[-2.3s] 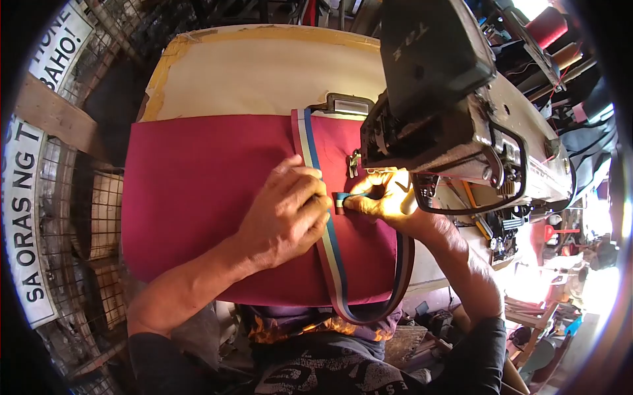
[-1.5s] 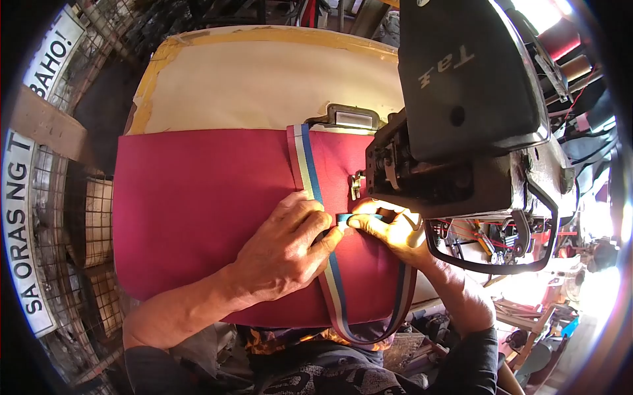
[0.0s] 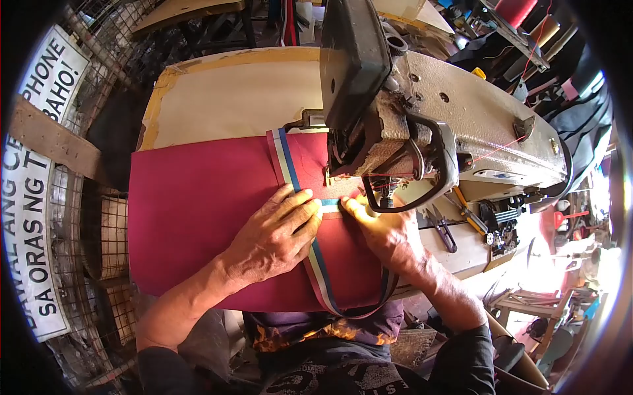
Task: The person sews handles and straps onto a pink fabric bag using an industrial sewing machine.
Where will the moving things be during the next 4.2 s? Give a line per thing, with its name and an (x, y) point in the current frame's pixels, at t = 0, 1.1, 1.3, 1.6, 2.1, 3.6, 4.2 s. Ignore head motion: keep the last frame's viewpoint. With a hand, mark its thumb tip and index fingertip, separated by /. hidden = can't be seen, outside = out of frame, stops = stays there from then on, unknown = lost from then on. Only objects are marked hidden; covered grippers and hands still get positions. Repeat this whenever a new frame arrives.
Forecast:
striped webbing strap: (320, 281) (321, 277) (317, 272) stops
left hand: (305, 234)/(319, 214) (319, 251)/(318, 206) (316, 244)/(317, 200) (315, 243)/(317, 200) (315, 241)/(317, 198) (314, 237)/(316, 196) (308, 221)/(315, 196)
right hand: (361, 221)/(346, 209) (362, 225)/(349, 208) (360, 222)/(345, 205) (354, 236)/(335, 218) (357, 233)/(336, 211) (359, 215)/(360, 209) (487, 223)/(499, 206)

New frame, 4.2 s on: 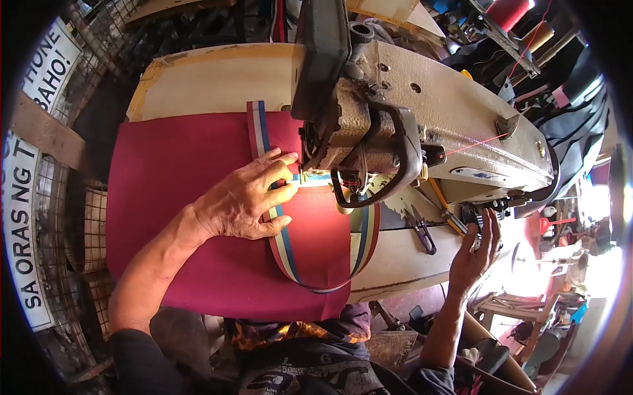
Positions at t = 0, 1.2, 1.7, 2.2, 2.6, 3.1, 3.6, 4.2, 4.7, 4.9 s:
striped webbing strap: (290, 265) (287, 268) (287, 268) (285, 265) (285, 264) (286, 261) (285, 253) stops
dark thread snips: (423, 234) (423, 234) (423, 234) (435, 236) (440, 238) stops
left hand: (281, 217)/(289, 191) (284, 218)/(289, 191) (284, 217)/(288, 192) (281, 207)/(288, 189) (276, 202)/(290, 185) (284, 207)/(291, 184) (283, 196)/(291, 176) (283, 195)/(290, 175) (284, 196)/(291, 176) (285, 198)/(298, 175)
right hand: (468, 226)/(481, 208) (467, 233)/(471, 220) (457, 237)/(474, 224) (433, 241)/(434, 230) (337, 216)/(329, 202) (355, 224)/(349, 205) (547, 122)/(546, 117) (553, 187)/(559, 175) (551, 151)/(552, 144) (553, 187)/(557, 179)

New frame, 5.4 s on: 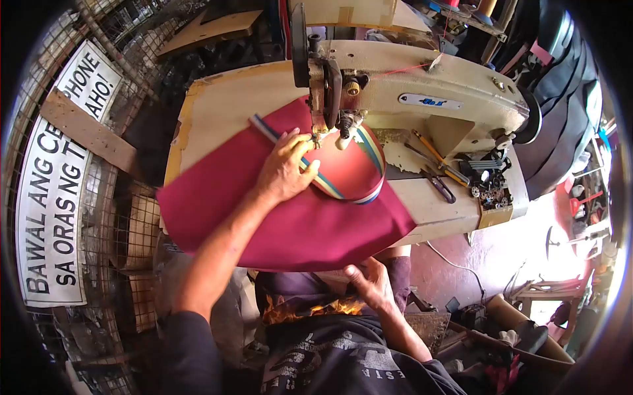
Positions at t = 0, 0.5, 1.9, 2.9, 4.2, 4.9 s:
pink fabric bag panel: (282, 197) (350, 190) (340, 170) (340, 171) (338, 177) (329, 138)
striped webbing strap: (341, 196) (356, 169) (358, 157) (359, 155) (296, 119) (257, 128)
black sewing machine handwheel: (530, 117) (530, 117) (514, 92) (530, 105) (528, 111) (528, 111)
left hand: (315, 162)/(312, 145) (332, 173)/(314, 147) (328, 168)/(309, 139) (329, 164)/(309, 138) (300, 170)/(306, 146) (324, 189)/(314, 157)
right hand: (345, 270)/(348, 253) (433, 194)/(445, 163) (520, 122)/(525, 106) (534, 114)/(537, 108) (395, 171)/(393, 138) (371, 142)/(373, 123)

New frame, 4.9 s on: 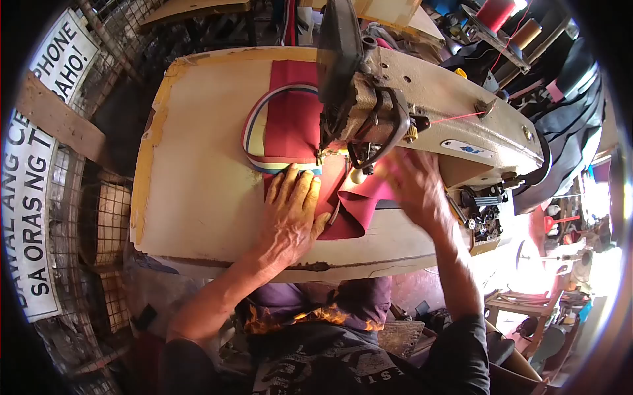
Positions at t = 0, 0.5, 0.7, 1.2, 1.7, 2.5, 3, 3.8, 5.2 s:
pink fabric bag panel: (336, 158) (336, 152) (334, 149) (331, 147) (333, 153) (295, 121) (275, 128) stops
striped webbing strap: (249, 133) (250, 123) (249, 120) (247, 118) (247, 121) (269, 187) (286, 243) (288, 242) (288, 228)
left hand: (323, 215)/(317, 178) (323, 210)/(317, 173) (320, 205)/(317, 166) (320, 203)/(305, 154) (319, 201)/(303, 153) (282, 157)/(276, 121) (297, 185)/(301, 158) (302, 192)/(316, 175) (300, 179)/(314, 160)
right hand: (384, 169)/(390, 148) (545, 123)/(544, 113) (534, 112)/(532, 107) (538, 180)/(542, 172) (537, 134)/(537, 124) (364, 174)/(379, 144) (321, 180)/(330, 174) (356, 178)/(354, 172) (536, 121)/(537, 123)

